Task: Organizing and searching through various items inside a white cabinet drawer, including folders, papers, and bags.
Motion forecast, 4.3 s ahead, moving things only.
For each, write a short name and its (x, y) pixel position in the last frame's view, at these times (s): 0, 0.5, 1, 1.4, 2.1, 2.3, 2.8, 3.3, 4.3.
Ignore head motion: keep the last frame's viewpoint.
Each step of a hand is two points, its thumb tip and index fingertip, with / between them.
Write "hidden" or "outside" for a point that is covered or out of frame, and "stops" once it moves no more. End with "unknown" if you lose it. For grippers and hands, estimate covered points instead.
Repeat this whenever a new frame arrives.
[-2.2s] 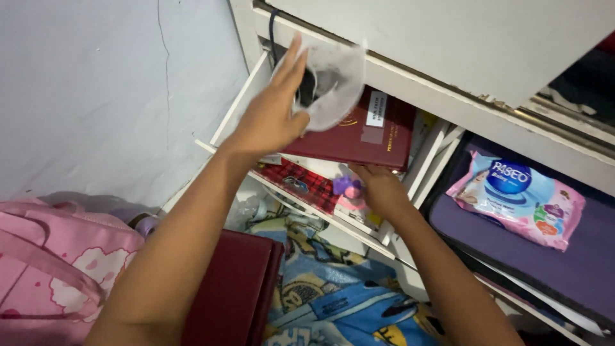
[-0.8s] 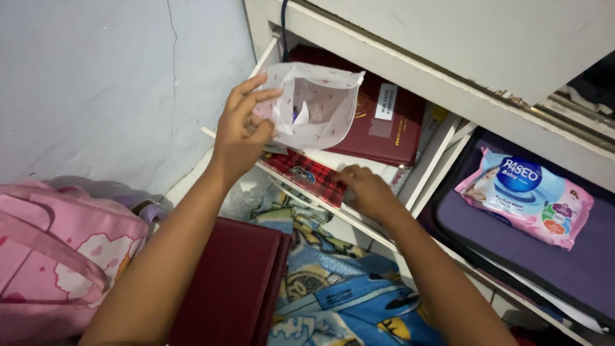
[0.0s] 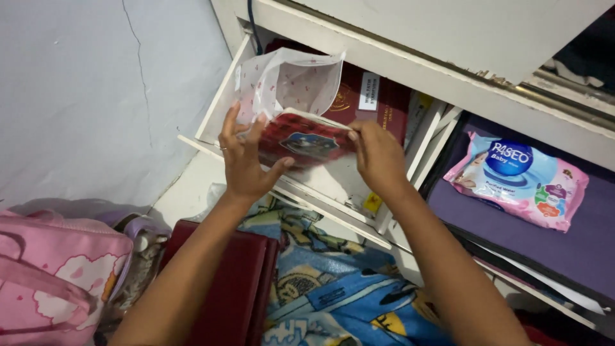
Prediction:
translucent zip bag with cherry print: (286, 88) (290, 106) (294, 109) (294, 110) (293, 104) (313, 95) outside (580, 213) outside
red plaid BMB Campus notebook: (306, 142) (501, 150) (564, 246) (553, 264) outside stops
left hand: (297, 160)/(264, 114) (303, 156)/(264, 116) (305, 162)/(268, 114) (304, 163)/(270, 117) (290, 138)/(281, 112) (304, 101)/(303, 102) outside/(579, 60) (564, 152)/(528, 162) (533, 189)/(595, 193)
right hand: (351, 134)/(349, 131) (598, 133)/(594, 124) (614, 216)/(602, 208) (610, 219)/(586, 211) outside outside outside outside outside

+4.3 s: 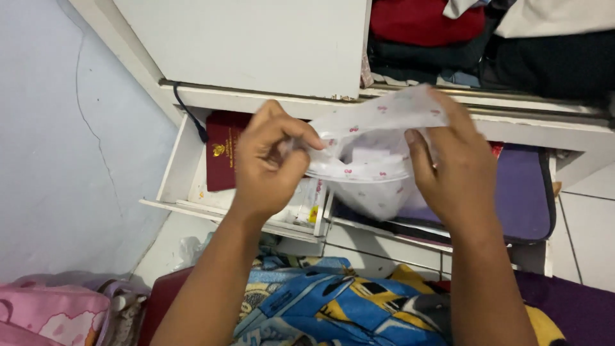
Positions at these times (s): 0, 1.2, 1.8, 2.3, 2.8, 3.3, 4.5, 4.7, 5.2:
translucent zip bag with cherry print: (373, 154) (367, 177) (382, 171) (373, 179) (373, 179) (364, 177) (370, 166) (362, 167) (366, 170)
left hand: (303, 154)/(319, 145) (376, 194)/(355, 163) (357, 181)/(377, 147) (350, 189)/(356, 177) (349, 196)/(363, 167) (342, 193)/(352, 165) (358, 169)/(354, 129) (302, 162)/(273, 124) (320, 169)/(318, 134)
right hand: (408, 131)/(419, 138) (377, 191)/(378, 181) (391, 176)/(397, 151) (390, 185)/(383, 169) (380, 182)/(385, 166) (374, 175)/(376, 161) (376, 144)/(382, 147) stops

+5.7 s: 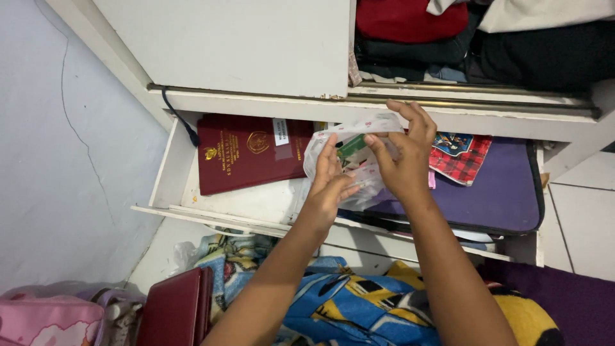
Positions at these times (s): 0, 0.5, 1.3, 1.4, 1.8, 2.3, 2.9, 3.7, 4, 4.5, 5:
translucent zip bag with cherry print: (354, 161) (347, 162) (338, 172) (336, 175) (337, 174) (350, 184) (389, 154) (371, 185) (373, 194) (372, 199) (371, 207)
small green packet: (353, 147) (352, 147) (346, 172) (345, 175) (346, 176) (349, 177) (380, 157) hidden hidden hidden hidden
left hand: (350, 177)/(333, 136) (361, 193)/(353, 156) (431, 234)/(423, 215) (428, 231)/(422, 219) (426, 230)/(429, 201) (330, 164)/(340, 142) (341, 140)/(338, 136) (374, 174)/(367, 168) (378, 170)/(367, 163) (368, 157)/(357, 160) (364, 151)/(358, 152)
right hand: (365, 136)/(373, 137) (365, 137)/(374, 141) (356, 167)/(358, 144) (355, 170)/(356, 145) (357, 171)/(358, 146) (370, 189)/(352, 154) (409, 141)/(435, 96) (384, 156)/(391, 118) (379, 156)/(380, 142) (379, 152)/(375, 141) (373, 149)/(368, 137)

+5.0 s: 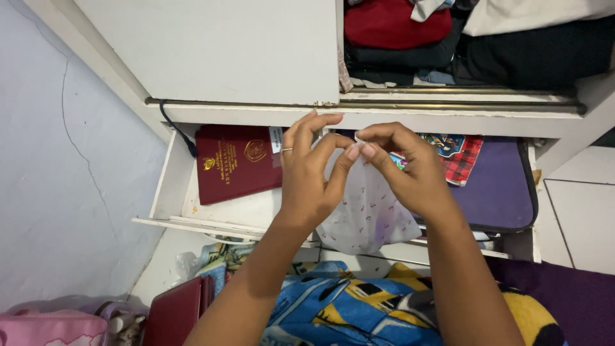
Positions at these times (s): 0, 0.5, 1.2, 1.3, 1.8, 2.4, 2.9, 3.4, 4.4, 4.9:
translucent zip bag with cherry print: (365, 204) (362, 193) (362, 194) (365, 185) (422, 150) (370, 178) (360, 163) (481, 115) (463, 108) (453, 124)
small pink and purple trinket: hidden hidden (360, 251) (365, 247) (423, 226) hidden hidden hidden hidden hidden
left hand: (356, 149)/(350, 151) (334, 157)/(329, 157) (284, 149)/(284, 137) (272, 156)/(268, 143) (248, 196)/(244, 187) (217, 200)/(213, 195) (219, 203)/(216, 201) (218, 203)/(215, 200) (225, 206)/(220, 202) (277, 168)/(275, 153)
right hand: (365, 148)/(359, 136) (412, 123)/(405, 122) (403, 140)/(404, 140) (417, 119)/(417, 121) (473, 116)/(512, 97) (393, 155)/(402, 156) (374, 149)/(387, 133) (537, 120)/(590, 114) (400, 137)/(454, 95) (481, 123)/(495, 102)

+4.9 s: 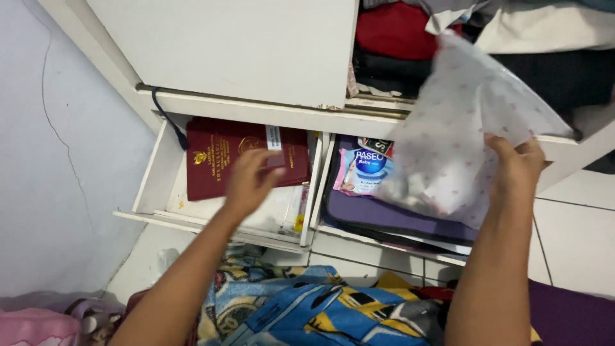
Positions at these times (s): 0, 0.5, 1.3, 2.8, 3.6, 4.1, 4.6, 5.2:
translucent zip bag with cherry print: (459, 135) (423, 164) (433, 216) (401, 191) (409, 205) (410, 205) (428, 182) (418, 184)
small pink and purple trinket: hidden hidden hidden (406, 245) (403, 253) (414, 253) (449, 245) (435, 248)
left hand: (283, 167)/(280, 151) (376, 122)/(371, 120) (410, 174)/(424, 167) (417, 250)/(430, 209) (409, 186)/(412, 163) (381, 142)/(381, 137) (398, 199)/(383, 200) (429, 248)/(437, 202)
right hand: (487, 137)/(502, 117) (460, 141)/(500, 103) (406, 168)/(407, 162) (422, 139)/(431, 140) (417, 151)/(426, 135) (425, 147)/(445, 142) (488, 110)/(505, 128) (459, 114)/(463, 129)

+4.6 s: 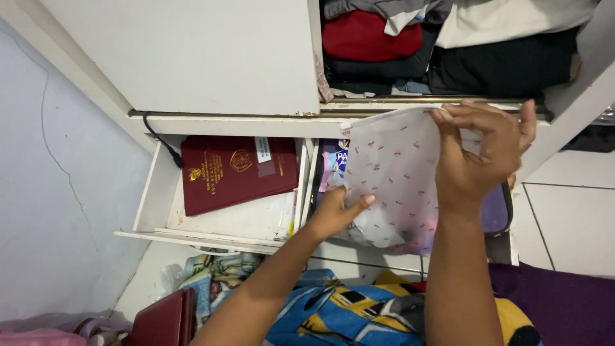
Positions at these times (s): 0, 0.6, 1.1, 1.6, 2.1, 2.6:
translucent zip bag with cherry print: (396, 180) (391, 182) (401, 188) (415, 183) (370, 121) (364, 111)
small pink and purple trinket: (421, 240) (413, 245) (417, 237) (434, 233) (394, 143) (360, 66)
left hand: (373, 199)/(362, 201) (411, 246)/(415, 199) (417, 229)/(410, 189) (391, 244)/(377, 213) (321, 149)/(329, 143) (347, 161)/(339, 125)
right hand: (437, 104)/(453, 120) (419, 110)/(423, 125) (415, 125)/(418, 123) (488, 99)/(491, 98) (420, 142)/(418, 134) (377, 139)/(369, 135)

